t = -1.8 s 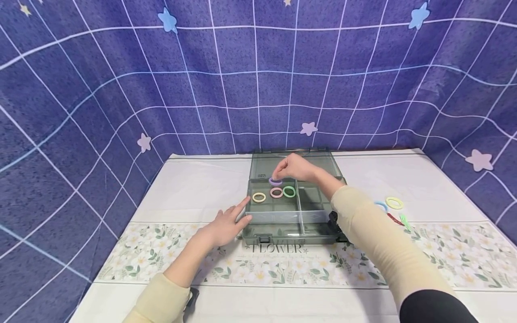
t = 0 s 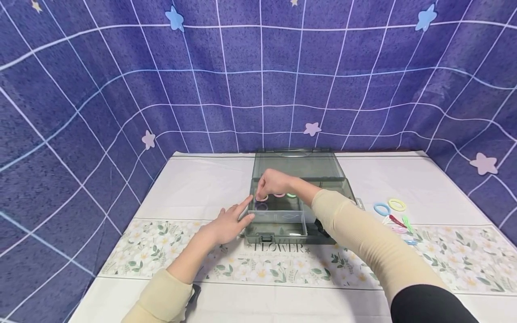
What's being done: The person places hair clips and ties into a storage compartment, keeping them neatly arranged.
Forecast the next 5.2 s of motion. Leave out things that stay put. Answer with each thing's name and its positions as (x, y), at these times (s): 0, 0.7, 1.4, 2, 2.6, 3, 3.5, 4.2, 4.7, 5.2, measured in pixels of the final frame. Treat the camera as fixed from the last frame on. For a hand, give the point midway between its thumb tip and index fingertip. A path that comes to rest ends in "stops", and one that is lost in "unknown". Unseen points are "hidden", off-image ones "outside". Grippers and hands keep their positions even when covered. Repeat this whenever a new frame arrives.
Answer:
bright yellow hair tie: (397, 205) (397, 205) (397, 205) (397, 205) (398, 204) (398, 205) (398, 203) (387, 190) (375, 179) (359, 174)
right hand: (254, 199) (279, 173) (337, 171) (372, 187) (385, 199) (386, 201) (385, 199) (375, 186) (363, 176) (347, 171)

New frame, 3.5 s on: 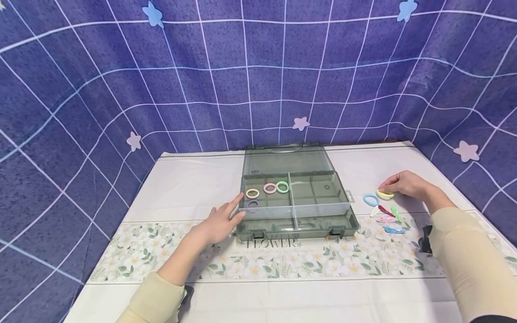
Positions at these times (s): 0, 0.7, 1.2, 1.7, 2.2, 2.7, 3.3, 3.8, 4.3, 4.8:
bright yellow hair tie: (385, 194) (374, 181) (363, 170) (346, 167) (333, 165) (322, 161) (300, 161) (283, 170) (273, 181) (269, 186)
right hand: (374, 190) (363, 178) (351, 169) (336, 164) (323, 162) (313, 159) (291, 159) (273, 169) (262, 179) (258, 185)

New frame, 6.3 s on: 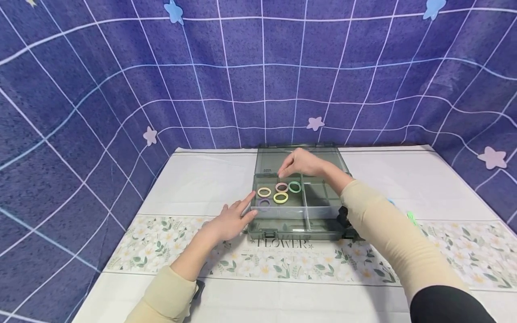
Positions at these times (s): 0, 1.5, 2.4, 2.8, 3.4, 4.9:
blue hair tie: (391, 202) (391, 202) (387, 205) (387, 205) (382, 195) (315, 168)
right hand: (274, 175) (375, 192) (376, 200) (377, 200) (372, 190) (305, 164)

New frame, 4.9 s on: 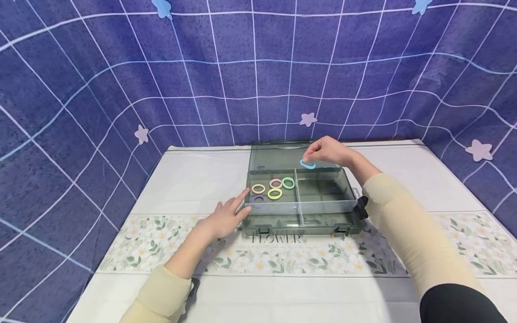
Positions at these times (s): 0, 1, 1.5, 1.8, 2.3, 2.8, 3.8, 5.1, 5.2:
blue hair tie: (308, 164) (287, 178) (288, 182) (289, 184) (290, 188) (289, 194) stops
right hand: (299, 160) (276, 174) (278, 177) (280, 180) (281, 183) (281, 184) (336, 166) (382, 206) (382, 206)

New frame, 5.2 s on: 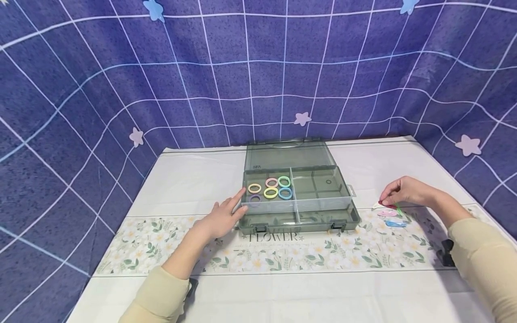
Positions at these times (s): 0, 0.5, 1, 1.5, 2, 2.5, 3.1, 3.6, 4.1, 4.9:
red hair clip: (385, 205) (385, 204) (386, 202) (377, 183) (351, 172) (324, 169) (306, 175) (302, 184) stops
right hand: (376, 202) (380, 206) (380, 203) (372, 184) (345, 173) (320, 170) (303, 176) (299, 184) (297, 187) (308, 173)

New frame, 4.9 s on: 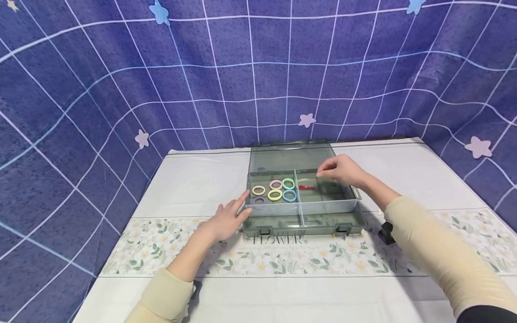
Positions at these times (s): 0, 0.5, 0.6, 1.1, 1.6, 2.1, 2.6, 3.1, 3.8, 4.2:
white hair clip: (383, 208) (383, 208) (383, 208) (383, 207) (382, 207) (378, 200) (368, 179) (339, 173) (312, 183) (308, 190)
right hand: (313, 176) (362, 187) (369, 194) (378, 207) (379, 206) (375, 198) (366, 178) (338, 172) (311, 182) (305, 189)

